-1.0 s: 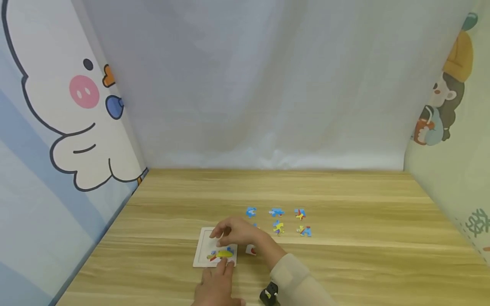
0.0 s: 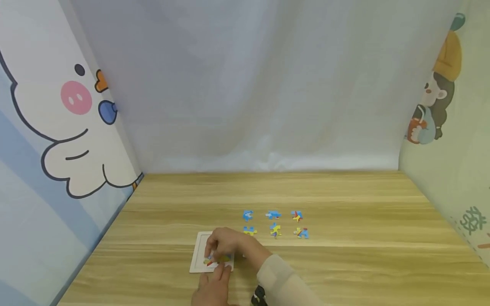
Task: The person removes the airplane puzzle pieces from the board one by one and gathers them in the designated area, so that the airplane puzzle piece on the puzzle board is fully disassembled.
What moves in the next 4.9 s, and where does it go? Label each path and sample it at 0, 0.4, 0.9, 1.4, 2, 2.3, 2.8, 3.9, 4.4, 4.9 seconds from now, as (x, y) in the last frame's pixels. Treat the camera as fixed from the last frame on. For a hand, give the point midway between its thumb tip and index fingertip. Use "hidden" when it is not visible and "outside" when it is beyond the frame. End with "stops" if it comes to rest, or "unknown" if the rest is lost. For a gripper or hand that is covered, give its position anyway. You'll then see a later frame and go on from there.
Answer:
red, yellow and white puzzle piece: (211, 262) (211, 260) (210, 255) (216, 246) (233, 247) (242, 247) (256, 246) (277, 251) stops
left hand: (232, 279) (233, 279) (233, 279) (233, 279) (233, 279) (233, 278) (234, 277) (234, 280) (234, 278) (225, 266)
right hand: (210, 252) (211, 250) (212, 244) (216, 237) (231, 237) (238, 235) (252, 235) (273, 239) (267, 234) (252, 239)

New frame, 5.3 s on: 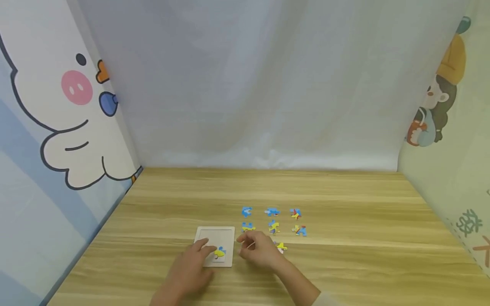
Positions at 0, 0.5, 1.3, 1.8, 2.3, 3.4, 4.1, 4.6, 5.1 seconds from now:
yellow, blue and white corner puzzle piece: (220, 253) (221, 254) (221, 255) (219, 254) (220, 253) (252, 250) (278, 246) (299, 242) (303, 247)
left hand: (214, 254) (205, 243) unknown
right hand: (236, 242) (222, 246) (220, 250) (222, 246) (222, 244) (251, 238) (275, 235) (293, 232) (299, 236)

